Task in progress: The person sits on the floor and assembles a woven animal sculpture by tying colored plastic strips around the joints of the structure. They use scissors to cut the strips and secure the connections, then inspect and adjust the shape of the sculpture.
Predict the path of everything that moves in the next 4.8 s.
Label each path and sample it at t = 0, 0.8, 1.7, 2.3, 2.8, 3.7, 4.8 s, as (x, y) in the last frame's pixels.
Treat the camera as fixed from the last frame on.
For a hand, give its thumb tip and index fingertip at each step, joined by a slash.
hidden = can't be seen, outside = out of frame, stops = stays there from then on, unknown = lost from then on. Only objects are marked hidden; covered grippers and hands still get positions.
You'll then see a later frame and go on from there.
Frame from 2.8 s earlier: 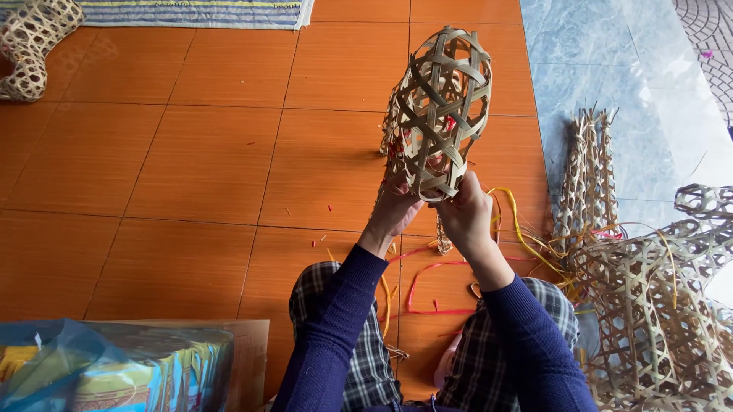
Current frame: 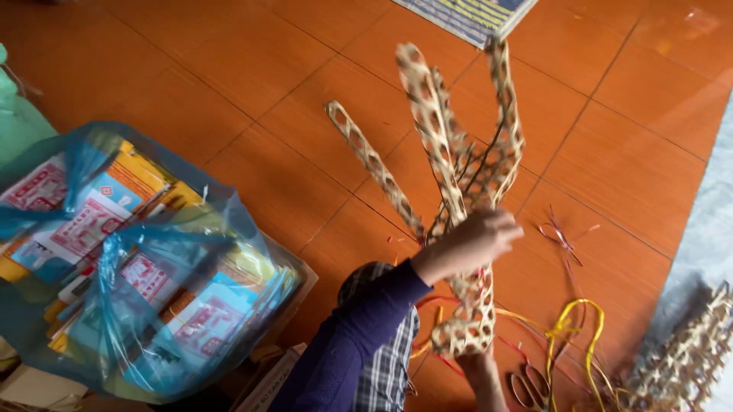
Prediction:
woven bamboo animal with red ties: (470, 206) hidden outside stops
woven bamboo horse frame: outside outside outside outside outside outside (519, 151)
woven bamboo horse frame: outside outside outside outside outside outside (538, 149)
left hand: (506, 239)/(513, 237) (516, 213)/(523, 209) (554, 277)/(557, 279) (541, 276)/(545, 276) (542, 269)/(548, 270) (495, 239)/(525, 219) (483, 197)/(461, 198)
right hand: (466, 344)/(454, 327) (383, 206)/(374, 187) (666, 389)/(677, 378) outside outside (619, 313)/(597, 308) (427, 362)/(424, 359)

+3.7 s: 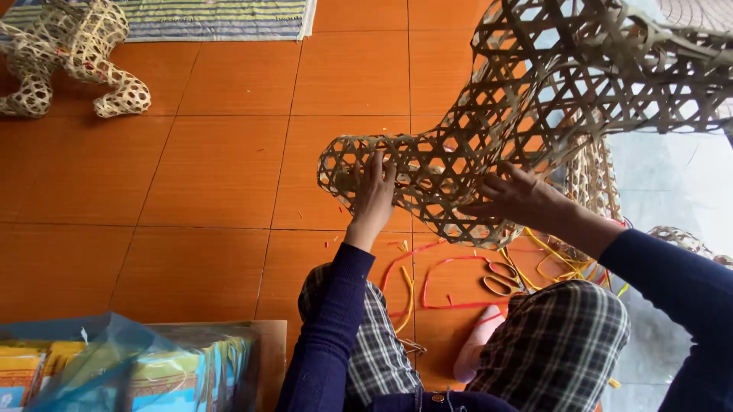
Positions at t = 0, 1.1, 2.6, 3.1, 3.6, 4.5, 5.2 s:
woven bamboo horse frame: (510, 120) (337, 124) (273, 143) (258, 135) (244, 111) (331, 71) (329, 82)
woven bamboo horse frame: (538, 97) (347, 115) (293, 131) (279, 126) (264, 96) (347, 48) (345, 58)
gold-handled scissors: (507, 280) (507, 280) (497, 295) (498, 293) (501, 251) (406, 195) (399, 195)
left hand: (383, 199)/(391, 168) (346, 174)/(334, 184) (311, 167)/(315, 167) (315, 165)/(319, 165) (340, 159)/(331, 170) (398, 163)/(394, 185) (377, 175)/(385, 184)
right hand: (487, 197)/(469, 205) (419, 325)/(416, 324) (500, 285)/(523, 304) (490, 324)/(493, 312) (503, 244)/(505, 248) (437, 189)/(380, 191) (433, 183)/(375, 188)

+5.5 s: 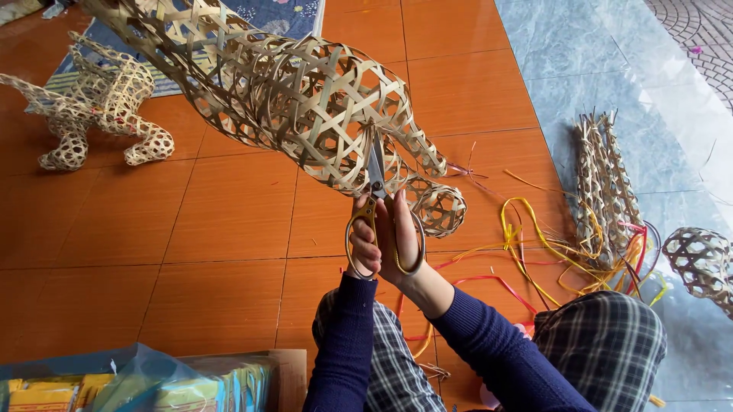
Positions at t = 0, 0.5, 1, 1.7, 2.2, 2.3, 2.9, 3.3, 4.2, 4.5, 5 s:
woven bamboo horse frame: (315, 114) (335, 109) (474, 147) (479, 160) (456, 180) (449, 177) (428, 162) (413, 172) (424, 184) (404, 177) (398, 176)
woven bamboo horse frame: (326, 94) (319, 83) (495, 109) (503, 131) (493, 151) (485, 146) (456, 126) (444, 144) (469, 162) (446, 154) (426, 173)
gold-handled scissors: (379, 206) (430, 230) (553, 162) (530, 197) (506, 221) (503, 215) (489, 251) (470, 250) (466, 250) (455, 313) (445, 338)
left hand: (359, 189)/(370, 191) (362, 194)/(339, 183) (375, 217)/(379, 196) (410, 202)/(383, 171) (392, 189)/(382, 174) (392, 191)/(385, 184) (376, 185)/(367, 186) (387, 194)/(372, 185) (406, 208)/(392, 196) (397, 203)/(382, 194) (402, 213)/(395, 196)
right hand: (402, 188)/(354, 200) (422, 222)/(416, 230) (548, 153)/(540, 152) (515, 195)/(533, 182) (507, 194)/(507, 199) (500, 199)/(512, 197) (473, 253)/(486, 244) (460, 254)/(452, 251) (456, 249)/(455, 259) (444, 306)/(451, 309) (485, 237)/(479, 231)

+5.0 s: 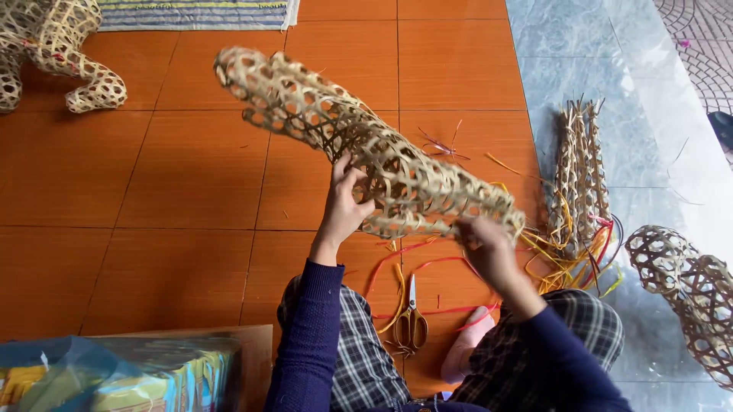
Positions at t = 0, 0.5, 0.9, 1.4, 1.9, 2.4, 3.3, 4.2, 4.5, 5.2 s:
woven bamboo horse frame: (372, 160) (387, 205) (369, 188) (367, 181) (323, 176) (349, 170) (375, 179) (366, 172) (333, 167) (408, 149)
woven bamboo horse frame: (401, 169) (417, 212) (425, 190) (451, 169) (616, 190) (713, 346) (661, 373) stops
left hand: (373, 202)/(367, 184) (372, 222)/(370, 200) (347, 212)/(337, 194) (342, 200)/(337, 189) (302, 185)/(288, 174) (336, 186)/(324, 163) (356, 184)/(347, 177) (366, 184)/(349, 177) (334, 176)/(320, 177) (400, 189)/(365, 170)
right hand: (456, 230)/(451, 225) (461, 256)/(456, 219) (475, 245)/(471, 200) (486, 239)/(490, 193) (603, 217)/(635, 184) (676, 371)/outside (416, 217)/(413, 197) (496, 208)/(500, 212) (520, 206)/(537, 173) (425, 215)/(439, 212)

